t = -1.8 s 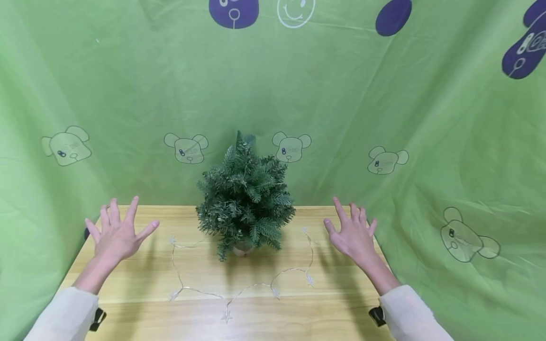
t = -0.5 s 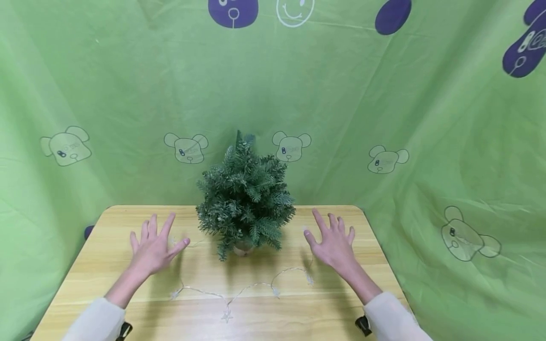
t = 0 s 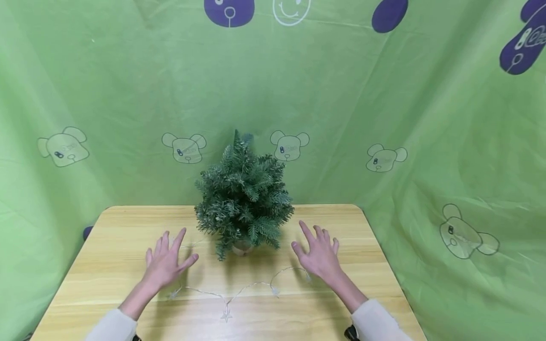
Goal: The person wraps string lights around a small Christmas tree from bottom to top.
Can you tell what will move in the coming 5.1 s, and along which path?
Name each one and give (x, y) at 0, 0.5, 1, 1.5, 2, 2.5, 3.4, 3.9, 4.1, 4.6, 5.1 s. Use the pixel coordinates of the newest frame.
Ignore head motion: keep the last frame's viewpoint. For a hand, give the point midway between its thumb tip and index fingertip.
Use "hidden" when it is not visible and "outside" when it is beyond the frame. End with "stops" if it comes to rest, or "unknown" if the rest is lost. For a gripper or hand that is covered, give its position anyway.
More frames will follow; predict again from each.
star string lights: (232, 297) (232, 297) (232, 297) (232, 297) (232, 297) (232, 297) (233, 297) (233, 296) (233, 295) (239, 279) (243, 278)
left hand: (206, 239) (210, 250) (215, 253) (221, 265) (222, 279) (221, 287) (214, 291) (214, 292) (215, 290) (217, 284) (219, 281)
right hand: (310, 231) (305, 241) (302, 244) (294, 249) (289, 265) (282, 277) (282, 286) (284, 288) (286, 288) (294, 274) (300, 270)

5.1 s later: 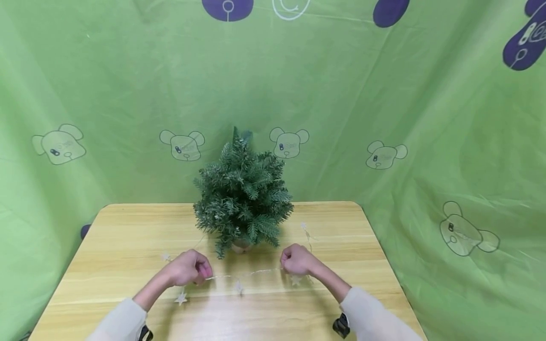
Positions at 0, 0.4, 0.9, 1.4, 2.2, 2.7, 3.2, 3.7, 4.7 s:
star string lights: (242, 277) (243, 274) (244, 273) (249, 269) (254, 263) (263, 256) (265, 249) (267, 243) (267, 233)
left hand: (218, 280) (219, 277) (222, 275) (224, 279) (210, 274) (189, 261) (169, 253) (158, 245) (176, 203)
right hand: (300, 268) (301, 265) (294, 263) (300, 261) (309, 253) (329, 245) (341, 245) (348, 240) (356, 245)

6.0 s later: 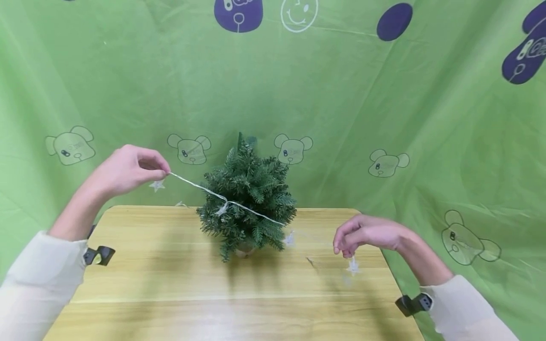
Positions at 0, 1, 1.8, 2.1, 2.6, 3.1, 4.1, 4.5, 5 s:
star string lights: (271, 220) (272, 233) (270, 243) (274, 259) (287, 270) (290, 264) (303, 245) (304, 245) (306, 249)
left hand: (184, 174) (195, 209) (181, 221) (186, 225) (217, 235) (249, 243) (276, 234) stops
right hand: (351, 249) (362, 251) (366, 256) (370, 254) (380, 242) (383, 238) stops

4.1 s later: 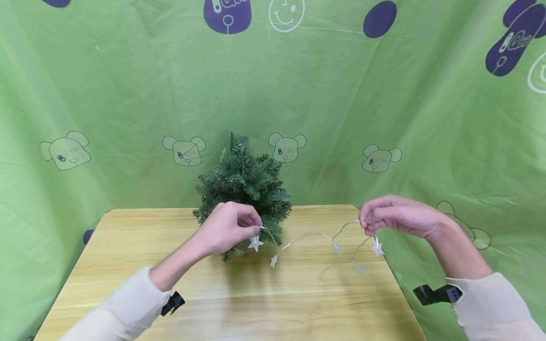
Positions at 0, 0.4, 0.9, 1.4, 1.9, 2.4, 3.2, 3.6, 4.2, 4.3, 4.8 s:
star string lights: (300, 238) (302, 238) (303, 241) (306, 242) (309, 238) (311, 237) (309, 223) (301, 214) (307, 172) (308, 167) (323, 131)
left hand: (273, 229) (273, 228) (270, 229) (270, 229) (300, 222) (352, 227) (343, 206) (340, 188) (351, 150) (355, 144) (364, 111)
right hand: (378, 224) (377, 224) (377, 224) (376, 223) (376, 220) (375, 218) (375, 224) (380, 227) (384, 224) (385, 223) (387, 216)

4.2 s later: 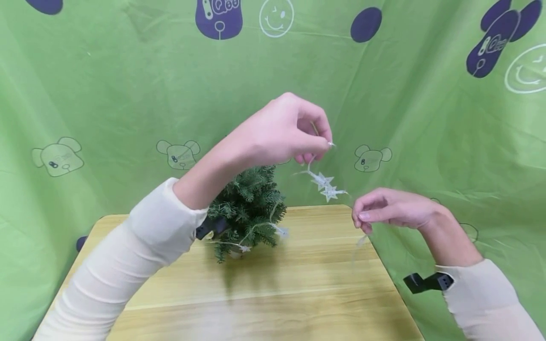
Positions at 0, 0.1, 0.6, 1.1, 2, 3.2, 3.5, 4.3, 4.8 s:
star string lights: (299, 172) (300, 168) (314, 132) (318, 133) (324, 168) (282, 204) stops
left hand: (340, 150) (343, 145) (351, 114) (348, 109) (343, 154) (289, 144) (297, 144) (273, 142) (257, 142)
right hand: (374, 221) (375, 220) (377, 214) (372, 206) (371, 213) (359, 211) (360, 213) (355, 207) (354, 206)

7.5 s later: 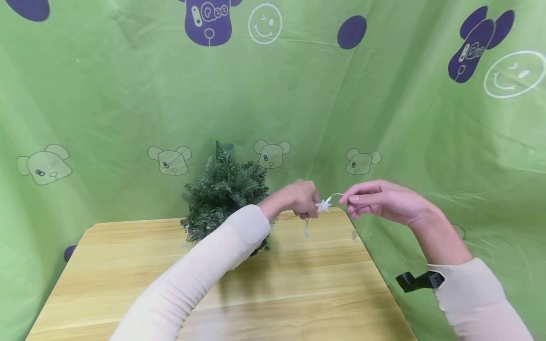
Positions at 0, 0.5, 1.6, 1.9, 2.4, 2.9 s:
star string lights: (305, 219) (280, 184) (272, 218) (271, 218) (270, 216) (267, 213)
left hand: (327, 214) (312, 155) (265, 127) (253, 127) (232, 129) (216, 135)
right hand: (360, 203) (360, 204) (344, 200) (337, 199) (327, 194) (321, 189)

